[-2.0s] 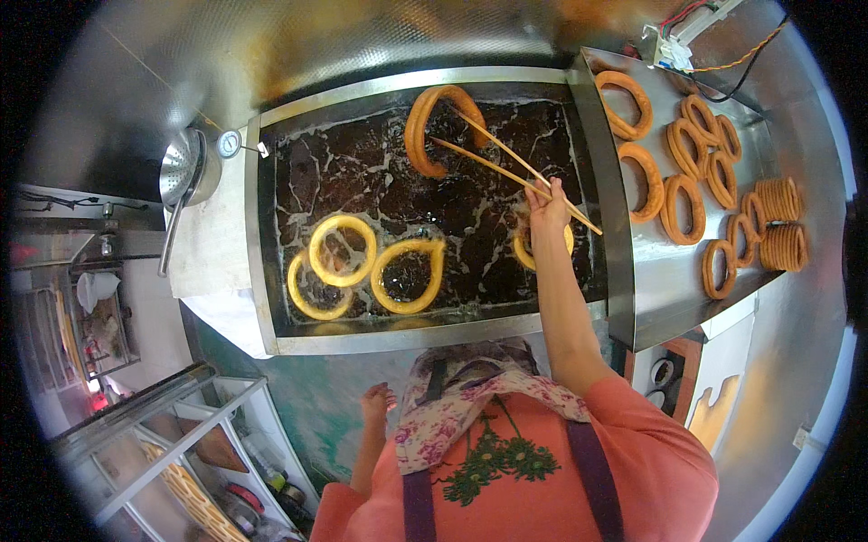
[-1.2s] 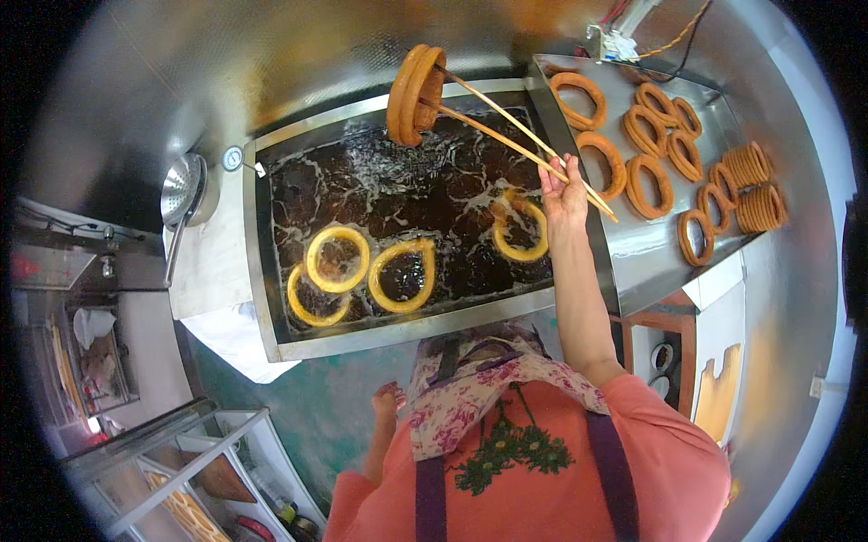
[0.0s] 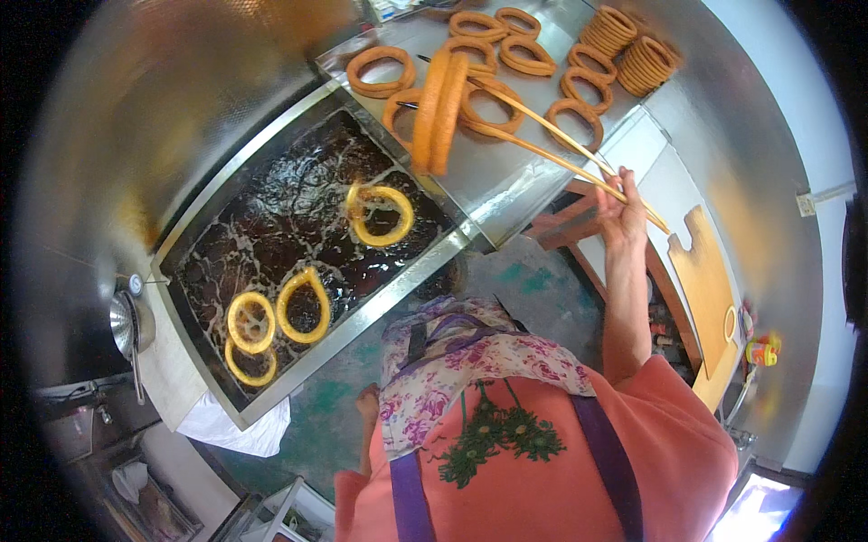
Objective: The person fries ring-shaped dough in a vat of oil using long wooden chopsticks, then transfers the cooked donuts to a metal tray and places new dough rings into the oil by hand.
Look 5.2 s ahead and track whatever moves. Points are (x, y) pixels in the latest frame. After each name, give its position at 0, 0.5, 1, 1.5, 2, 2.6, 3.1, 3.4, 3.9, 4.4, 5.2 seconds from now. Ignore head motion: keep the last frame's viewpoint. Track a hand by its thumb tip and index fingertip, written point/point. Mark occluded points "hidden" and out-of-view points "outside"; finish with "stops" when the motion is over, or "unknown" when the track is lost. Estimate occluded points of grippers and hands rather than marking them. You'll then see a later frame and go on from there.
pair of long wooden chopsticks: (549, 142) (612, 174) (626, 142) (585, 81) (578, 98) (580, 131) (577, 128) (589, 89) (584, 101) (483, 68) (236, 293)
golden-brown fried dough rings, stacked pair: (439, 112) (513, 163) (498, 162) (498, 162) (498, 162) (510, 178) (489, 183) (485, 188) stops
left hand: (373, 390)/(377, 388) (375, 385)/(378, 379) (380, 395)/(383, 393) (381, 399)/(384, 398) (386, 407)/(387, 406) (392, 407)/(392, 405) (398, 404)/(397, 403) (401, 411)/(399, 406) (402, 409)/(402, 405) (406, 420)/(406, 417) (350, 439)/(350, 434)
right hand: (628, 172)/(619, 169) (667, 167)/(660, 167) (624, 118)/(620, 126) (592, 61)/(593, 61) (589, 61)/(593, 59) (562, 129)/(558, 133) (593, 92)/(584, 100) (596, 63)/(598, 61) (581, 77)/(580, 77) (574, 44)/(553, 43) (227, 291)/(234, 285)

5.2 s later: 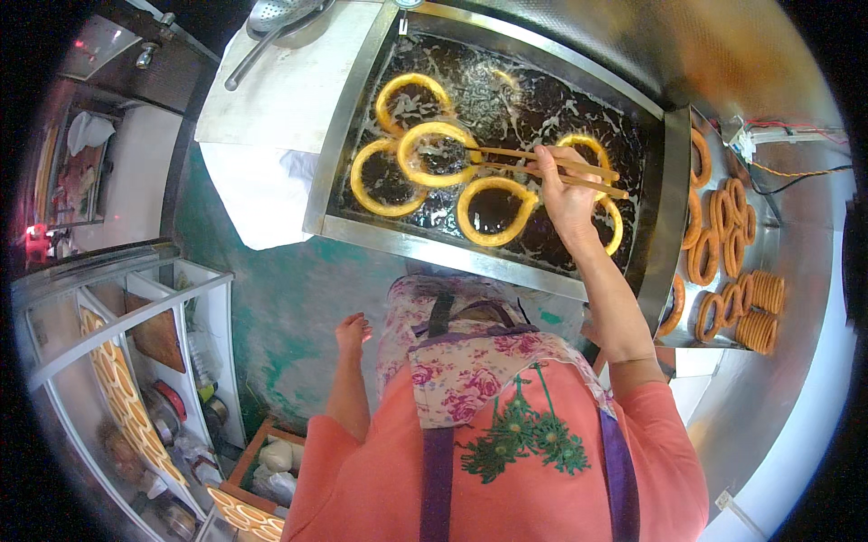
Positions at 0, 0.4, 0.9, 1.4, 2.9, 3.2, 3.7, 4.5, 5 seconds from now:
pair of long wooden chopsticks: (540, 164) (570, 156) (575, 145) (496, 93) (655, 188) (644, 151) (680, 161) (680, 258) (674, 334)
round yellow dough ring: (438, 153) (463, 154) (475, 158) (496, 166) stops
oval yellow dough ring: (582, 160) (582, 160) (582, 160) (582, 160) (580, 167) (575, 156) (557, 128) (542, 105) (542, 105)
yellow dough ring with pointed knob: (601, 225) (601, 225) (601, 225) (601, 225) (601, 225) (601, 225) (601, 225) (610, 226) (613, 250)
left hand: (361, 319)/(362, 314) (370, 322)/(371, 317) (373, 328)/(373, 323) (369, 326)/(369, 320) (365, 308)/(368, 303) (366, 314)/(367, 309) (370, 312)/(371, 307) (361, 290)/(366, 286) (373, 285)/(378, 282)
right hand: (539, 153)/(541, 154) (558, 136)/(558, 140) (574, 126)/(575, 134) (489, 75)/(491, 77) (655, 174)/(654, 175) (642, 137)/(640, 138) (687, 150)/(682, 150) (685, 246)/(685, 247) (694, 329)/(685, 326)

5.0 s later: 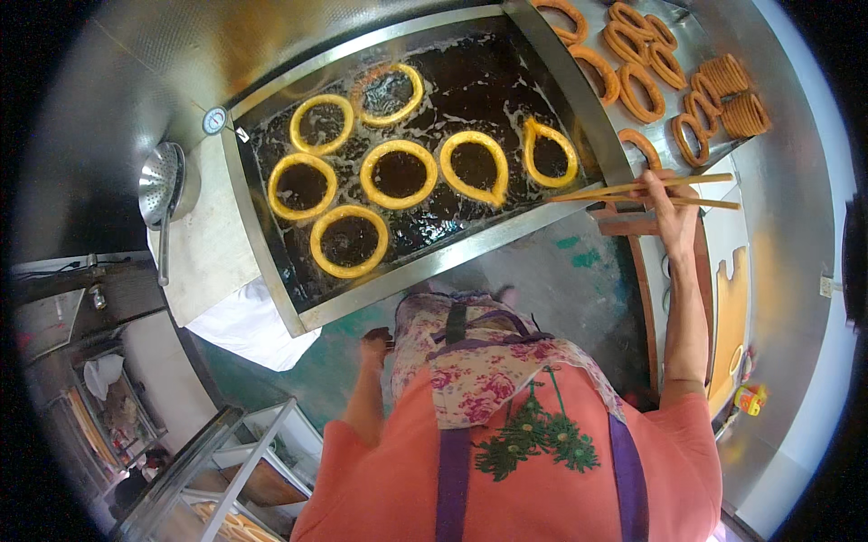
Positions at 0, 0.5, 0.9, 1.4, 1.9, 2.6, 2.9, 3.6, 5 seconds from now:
pair of long wooden chopsticks: (644, 192) (730, 219) (734, 193) (731, 177) stops
raw white dough ring: hidden (735, 357) (735, 357) (735, 357) (735, 357) (729, 358) (714, 348) (665, 325) (457, 101)
left hand: (385, 332)/(388, 327) (494, 309)/(493, 302) (608, 292)/(609, 286) (661, 281)/(661, 279) (726, 339)/(728, 332) (726, 350)/(726, 350) (710, 338)/(708, 338) (646, 323)/(644, 311) (428, 111)/(433, 100)
right hand: (660, 171)/(652, 175) (754, 245)/(746, 240) (742, 191)/(734, 192) (725, 217)/(716, 211) (726, 368)/(723, 374) (729, 363)/(729, 361) (716, 349)/(714, 343) (672, 314)/(664, 297) (479, 111)/(474, 102)

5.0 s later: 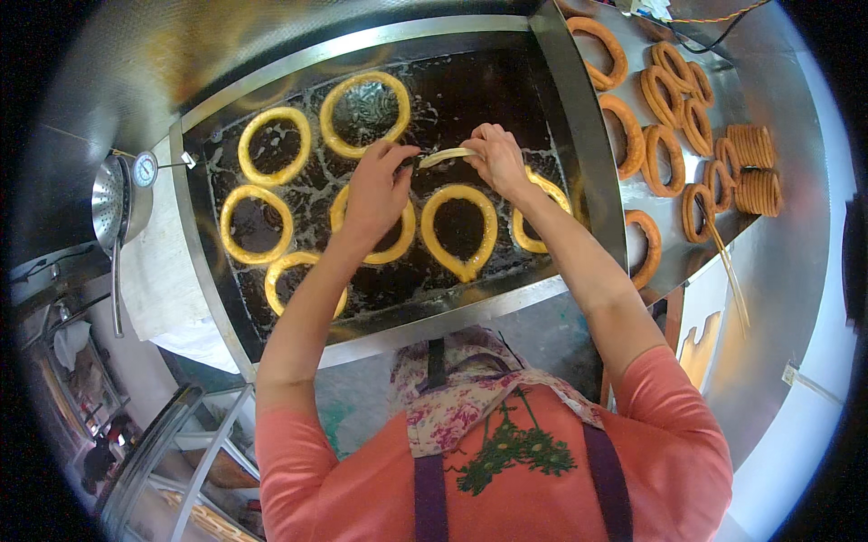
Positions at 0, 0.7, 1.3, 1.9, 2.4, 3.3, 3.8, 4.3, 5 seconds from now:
raw white dough ring: (563, 514) (563, 514) (563, 514) (563, 514) (561, 508) outside outside (594, 492) (468, 77)
left hand: (404, 171)/(413, 156) (524, 411)/(535, 401) (545, 459)/(551, 459) (568, 490)/(575, 485) (565, 490)/(570, 488) outside/(604, 540) outside/(592, 523) (545, 458)/(553, 435) (438, 77)/(435, 70)
right hand: (471, 158)/(467, 147) (568, 418)/(571, 412) (541, 482)/(545, 480) (539, 514)/(532, 517) (547, 505)/(544, 507) outside/(608, 534) (613, 513)/(614, 503) (597, 423)/(591, 412) (501, 79)/(497, 69)

